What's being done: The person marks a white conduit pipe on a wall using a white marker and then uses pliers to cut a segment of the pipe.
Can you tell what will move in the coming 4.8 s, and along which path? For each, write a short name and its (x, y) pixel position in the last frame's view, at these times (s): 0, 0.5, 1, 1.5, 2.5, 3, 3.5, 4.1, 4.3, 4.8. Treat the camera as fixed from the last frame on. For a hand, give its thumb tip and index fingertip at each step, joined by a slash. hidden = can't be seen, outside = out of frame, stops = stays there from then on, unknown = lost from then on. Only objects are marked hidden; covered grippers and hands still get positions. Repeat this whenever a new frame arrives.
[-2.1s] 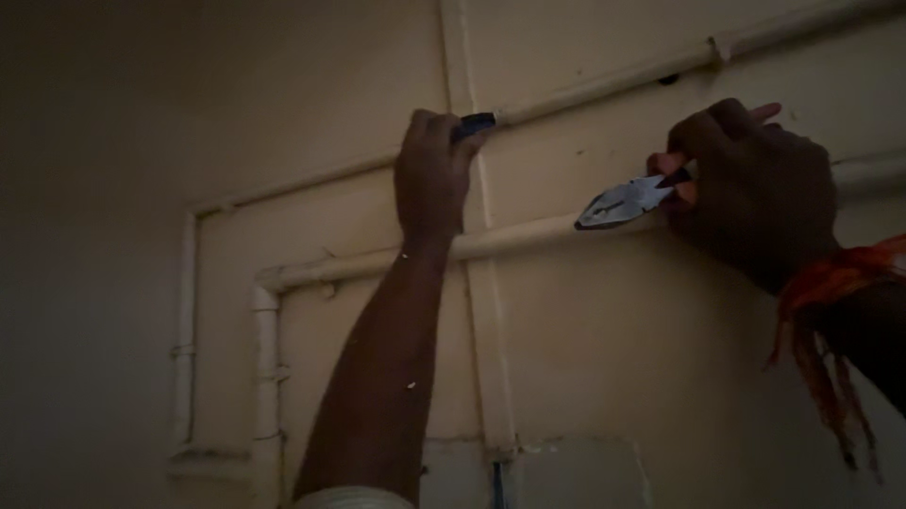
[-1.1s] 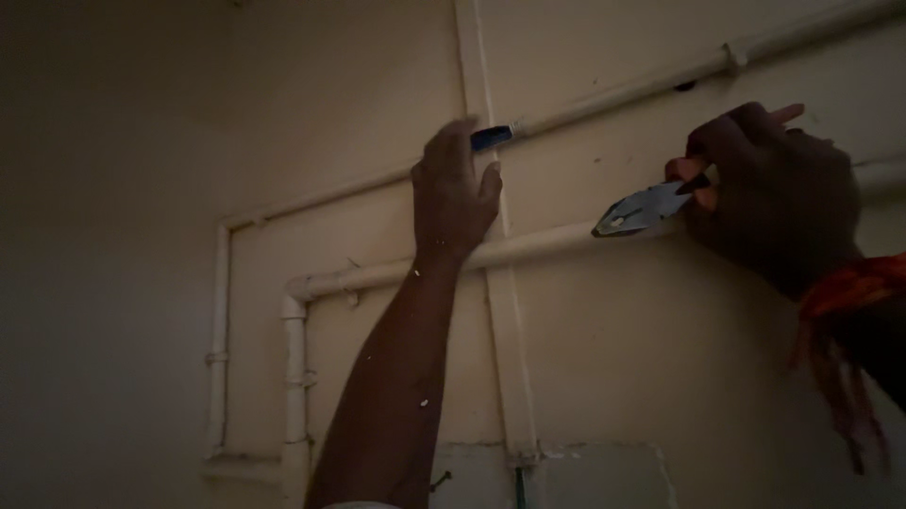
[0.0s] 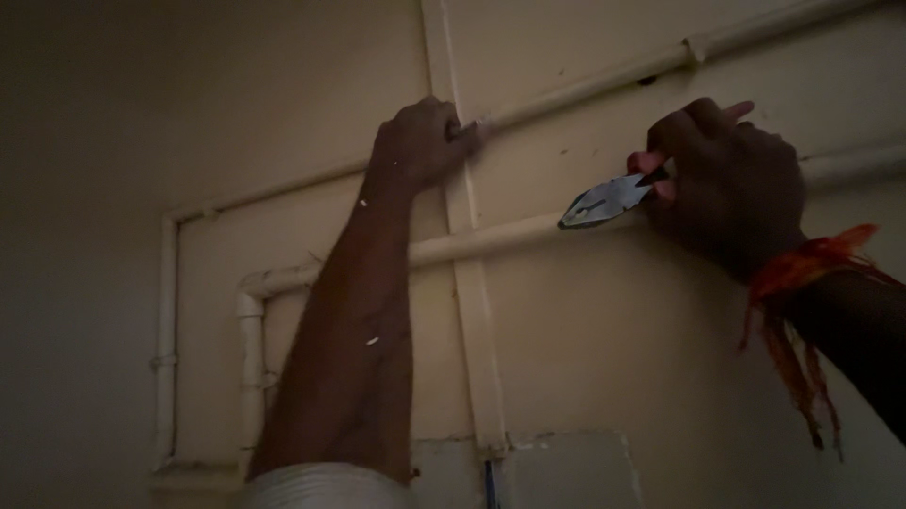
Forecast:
bundle of blue and black wires: (456, 131) (476, 128) (466, 140) (475, 125) (456, 118) (461, 127) (462, 126) (455, 124) (456, 117) (464, 118)
left hand: (484, 145)/(449, 141) (490, 128)/(465, 131) (482, 148)/(456, 143) (460, 122)/(454, 141) (436, 111)/(437, 105) (438, 135)/(442, 122) (439, 133)/(445, 126) (447, 123)/(431, 119) (450, 138)/(450, 127) (449, 136)/(449, 132)
right hand: (645, 171)/(665, 154) (654, 171)/(671, 159) (650, 164)/(672, 162) (646, 179)/(671, 157) (658, 178)/(673, 160) (655, 182)/(673, 158) (647, 193)/(668, 155) (649, 184)/(668, 159) (649, 181)/(669, 158) (654, 172)/(675, 153)

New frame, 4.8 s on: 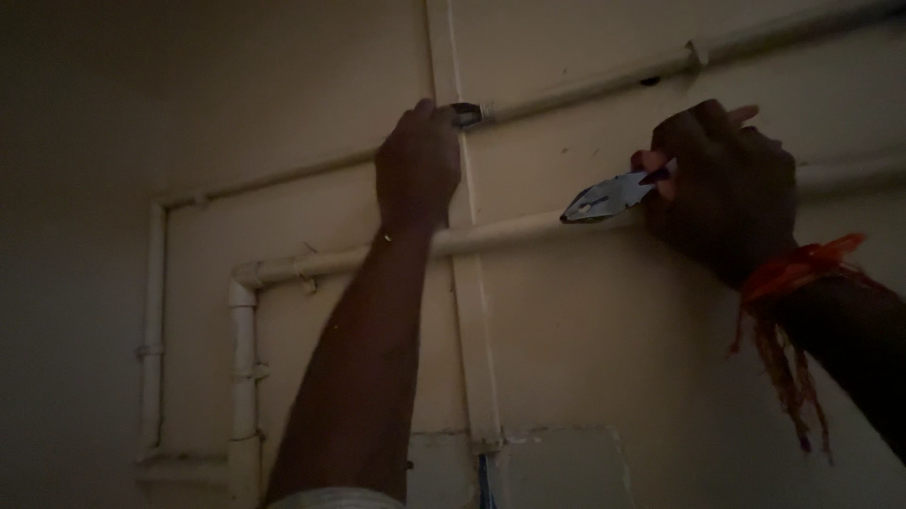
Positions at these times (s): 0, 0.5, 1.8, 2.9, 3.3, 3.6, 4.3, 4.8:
pliers with orange-red handles: (646, 180) (647, 185) (657, 194) (652, 187) stops
bundle of blue and black wires: (462, 115) (465, 119) (465, 136) (455, 123) (465, 121) (463, 119) (463, 115) (466, 111)
left hand: (446, 131)/(446, 127) (463, 145)/(449, 134) (497, 171)/(470, 139) (444, 137)/(438, 133) (453, 126)/(453, 109) (440, 135)/(451, 112) (456, 121)/(453, 106) (458, 113)/(459, 96)
right hand: (647, 170)/(668, 153) (643, 177)/(669, 153) (667, 181)/(675, 162) (651, 175)/(673, 158) (655, 176)/(669, 152) (658, 168)/(671, 144) (657, 169)/(674, 144) (656, 175)/(671, 146)

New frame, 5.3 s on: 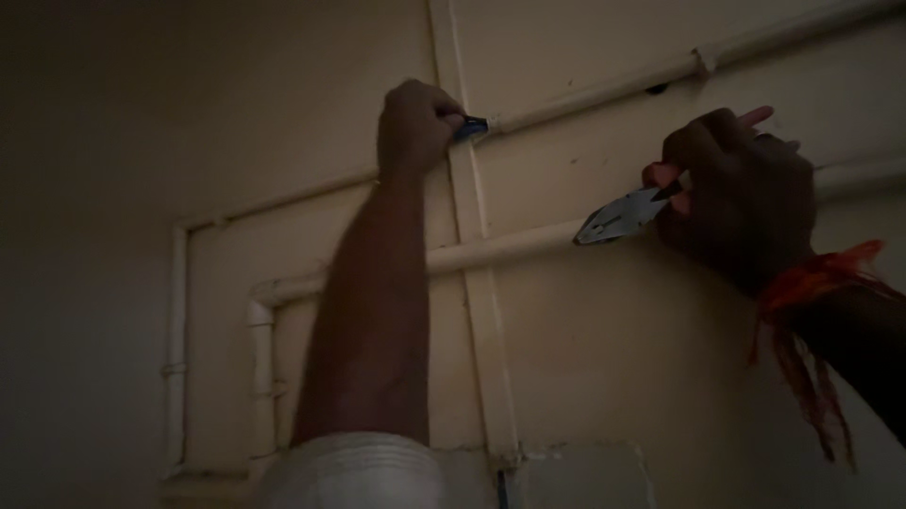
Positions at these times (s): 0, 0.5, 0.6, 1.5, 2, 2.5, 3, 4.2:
bundle of blue and black wires: (469, 127) (477, 144) (476, 143) (472, 141) (471, 142) (473, 146) (459, 142) (467, 140)
left hand: (460, 119)/(461, 111) (463, 142)/(458, 132) (460, 144)/(455, 134) (456, 141)/(451, 130) (462, 143)/(448, 135) (453, 165)/(455, 152) (476, 179)/(454, 152) (442, 138)/(438, 135)
right hand: (666, 189)/(681, 162) (652, 192)/(674, 168) (650, 199)/(673, 168) (671, 195)/(685, 171) (675, 193)/(683, 174) (672, 191)/(685, 164) (670, 174)/(681, 157) (656, 187)/(671, 174)

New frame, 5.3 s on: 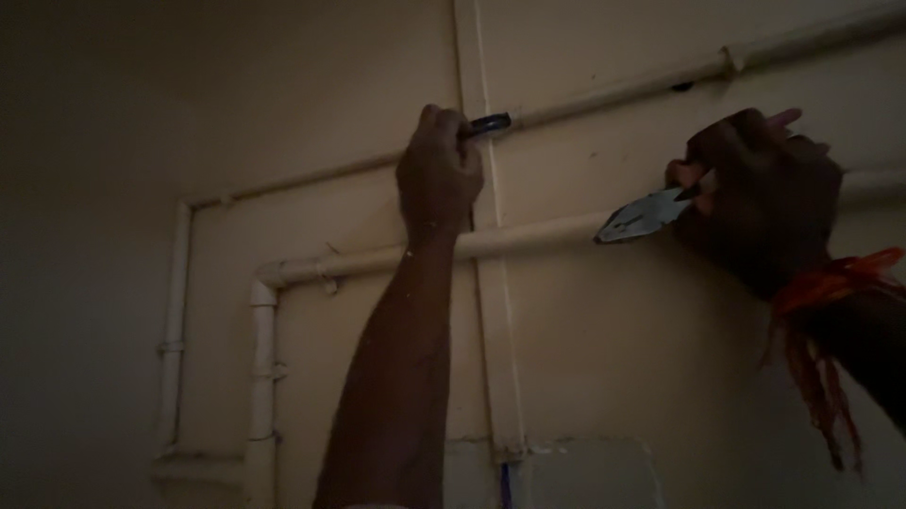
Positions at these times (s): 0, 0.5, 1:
left hand: (470, 136)/(462, 127) (485, 143)/(471, 145) (468, 146)/(465, 127)
right hand: (691, 170)/(708, 162) (672, 187)/(696, 164) (677, 194)/(692, 169)

